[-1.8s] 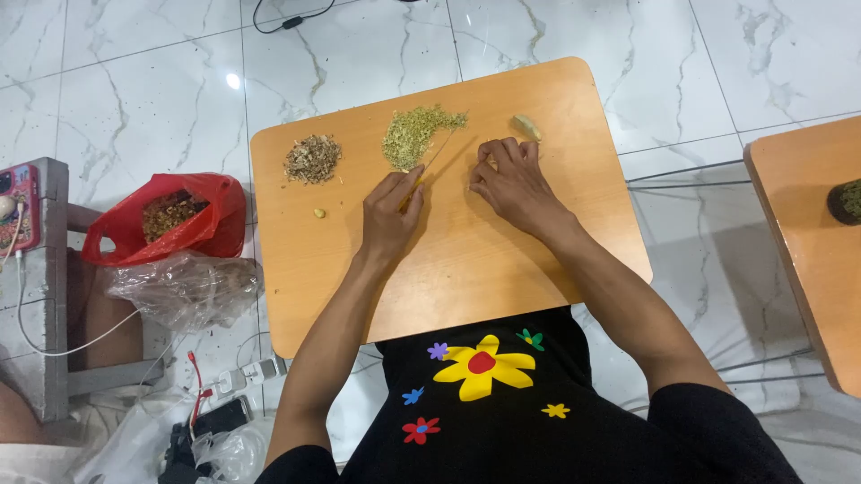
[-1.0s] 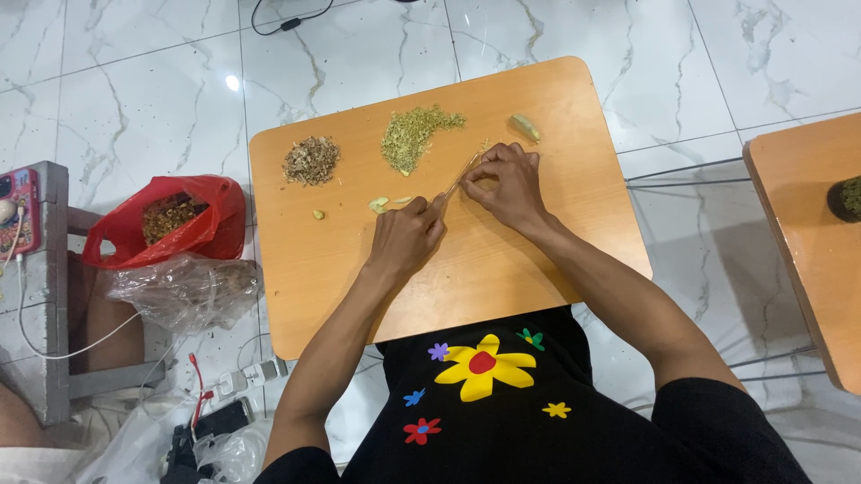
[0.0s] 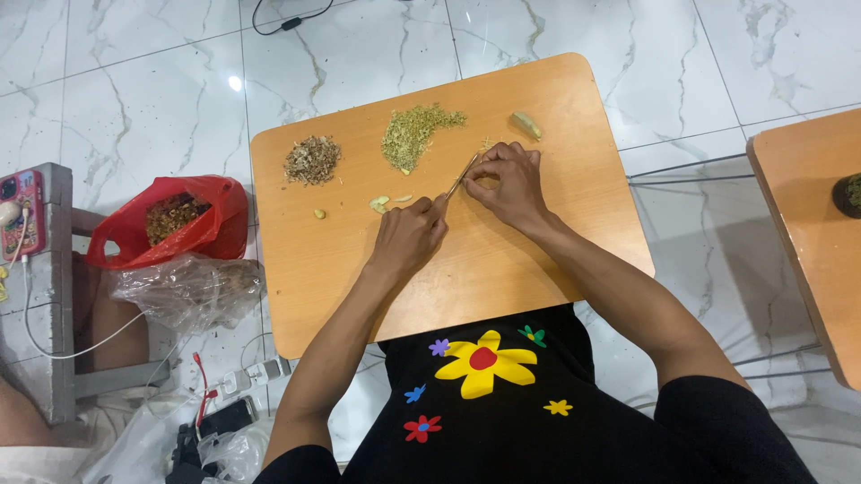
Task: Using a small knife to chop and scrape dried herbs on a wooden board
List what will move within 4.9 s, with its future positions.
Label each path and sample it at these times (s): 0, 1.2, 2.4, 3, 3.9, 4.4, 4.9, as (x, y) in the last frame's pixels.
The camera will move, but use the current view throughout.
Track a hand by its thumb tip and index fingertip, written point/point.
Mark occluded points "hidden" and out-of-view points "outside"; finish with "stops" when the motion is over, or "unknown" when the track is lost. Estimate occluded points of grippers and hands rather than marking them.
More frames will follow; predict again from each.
small knife with yellow handle: (448, 195) (444, 193) (450, 192) (438, 182) (428, 183) stops
left hand: (435, 218)/(446, 200) (435, 216)/(444, 194) (438, 223)/(448, 186) (430, 215)/(438, 178) (425, 213)/(425, 183) stops
right hand: (466, 184)/(471, 181) (468, 185)/(471, 183) (466, 185)/(470, 181) (467, 185)/(471, 181) (450, 177)/(455, 176) (458, 167)/(460, 170) (460, 170)/(463, 170)

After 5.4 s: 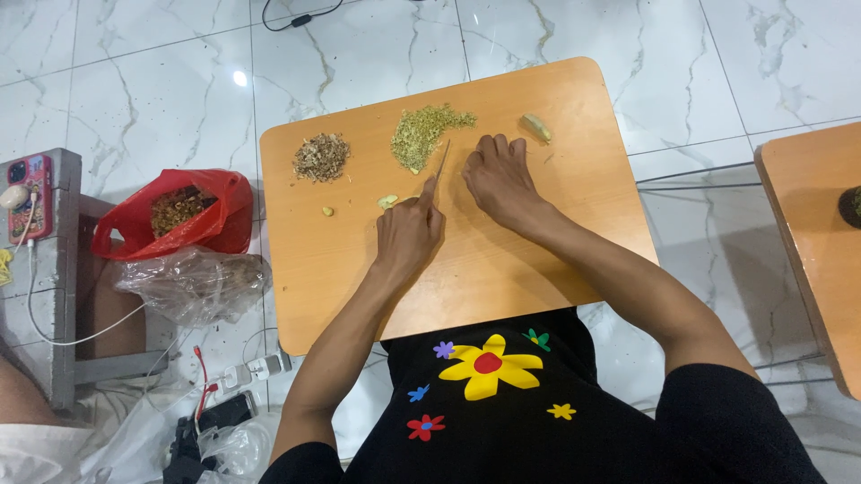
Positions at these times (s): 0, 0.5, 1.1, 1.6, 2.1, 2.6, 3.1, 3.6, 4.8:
small knife with yellow handle: (436, 180) (424, 179) (456, 196) stops
left hand: (429, 210)/(432, 181) (427, 208)/(430, 189) (445, 221)/(454, 199) (444, 225)/(454, 199) (445, 224)/(457, 201) (444, 224)/(453, 199) (443, 224)/(451, 195) (445, 226)/(454, 198) (444, 225)/(449, 210)
right hand: (471, 173)/(479, 175) (478, 189)/(481, 187) (475, 187)/(479, 187) (474, 189)/(479, 187) (475, 189)/(478, 187) (477, 190)/(478, 189) (475, 190)/(478, 188) stops

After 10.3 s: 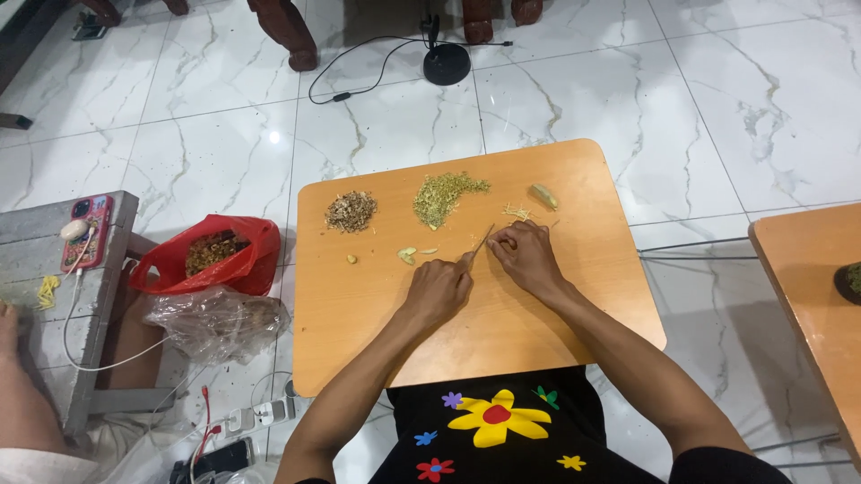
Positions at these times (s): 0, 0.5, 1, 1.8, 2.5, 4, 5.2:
small knife with yellow handle: (475, 251) (476, 253) (475, 253) (477, 252) (480, 253) (479, 255) (418, 224)
left hand: (462, 277)/(466, 266) (461, 276)/(465, 270) (462, 277)/(468, 264) (466, 274)/(471, 261) (470, 276)/(474, 263) (469, 277)/(478, 263) (403, 244)/(412, 229)
right hand: (493, 247)/(494, 246) (493, 245)/(494, 244) (495, 246)/(494, 246) (499, 247)/(498, 244) (501, 247)/(500, 247) (506, 245)/(504, 244) (462, 198)/(447, 195)

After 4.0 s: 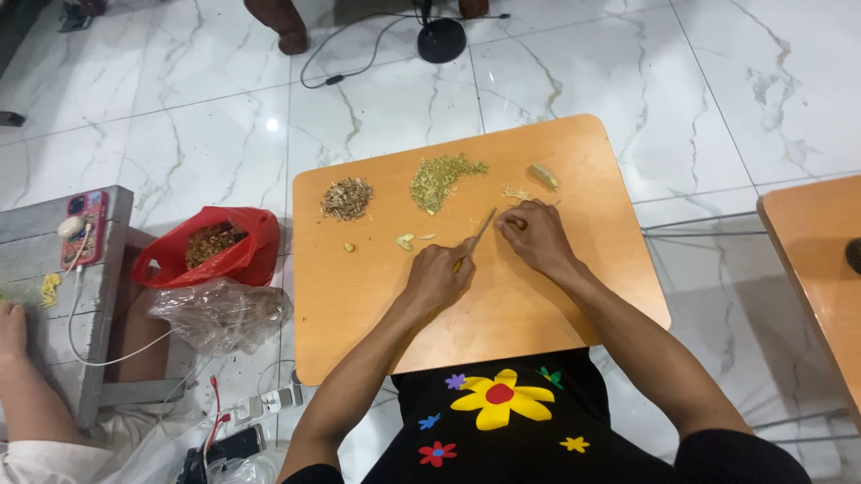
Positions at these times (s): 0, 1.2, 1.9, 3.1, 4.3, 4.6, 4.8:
small knife with yellow handle: (475, 239) (412, 210) (398, 222) (416, 229) (438, 220) stops
pinch of thin ginger shreds: hidden hidden hidden hidden (510, 189) (498, 196) (490, 202)
left hand: (465, 263)/(474, 247) (398, 230)/(406, 216) (400, 223)/(403, 213) (420, 227)/(424, 220) (442, 235)/(442, 214) (470, 236)/(459, 203) (467, 237)/(465, 222)
right hand: (503, 229)/(500, 227) (456, 181)/(440, 179) (434, 186)/(425, 181) (516, 205)/(517, 200) (517, 186)/(509, 185) (465, 230)/(460, 226) (462, 233)/(457, 229)

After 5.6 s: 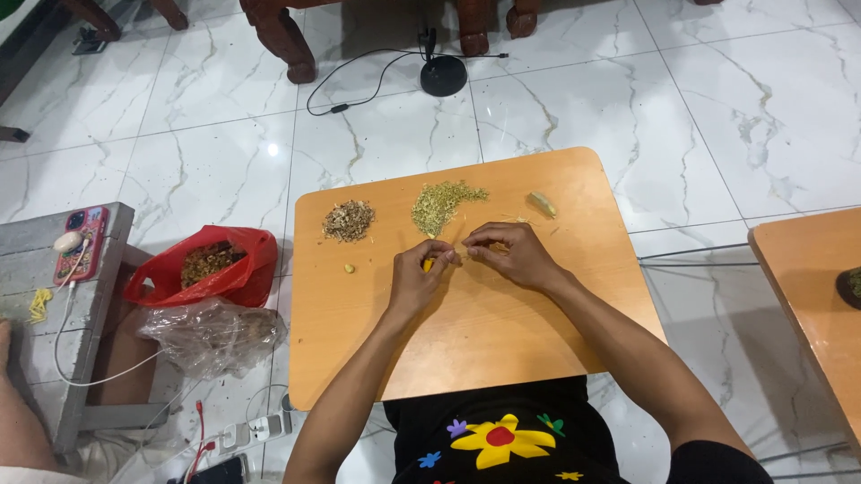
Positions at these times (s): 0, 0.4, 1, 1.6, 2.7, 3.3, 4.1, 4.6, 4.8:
small knife with yellow handle: (436, 242) (417, 238) (423, 249) (424, 249) (427, 246) (444, 245) (447, 249) stops
pinch of thin ginger shreds: (461, 247) (464, 245) (459, 244) (459, 248) (514, 219) stops
left hand: (453, 255)/(455, 255) (443, 244)/(443, 244) (456, 247)/(456, 239) (456, 248)/(454, 243) (447, 255)/(450, 250) (457, 265)/(462, 260) stops
right hand: (472, 252)/(467, 248) (473, 245)/(467, 236) (466, 248)/(461, 236) (462, 258)/(455, 242) (523, 220)/(516, 212) (522, 236)/(525, 235) (521, 222)/(520, 217) (527, 215)/(518, 208) (528, 219)/(523, 216)

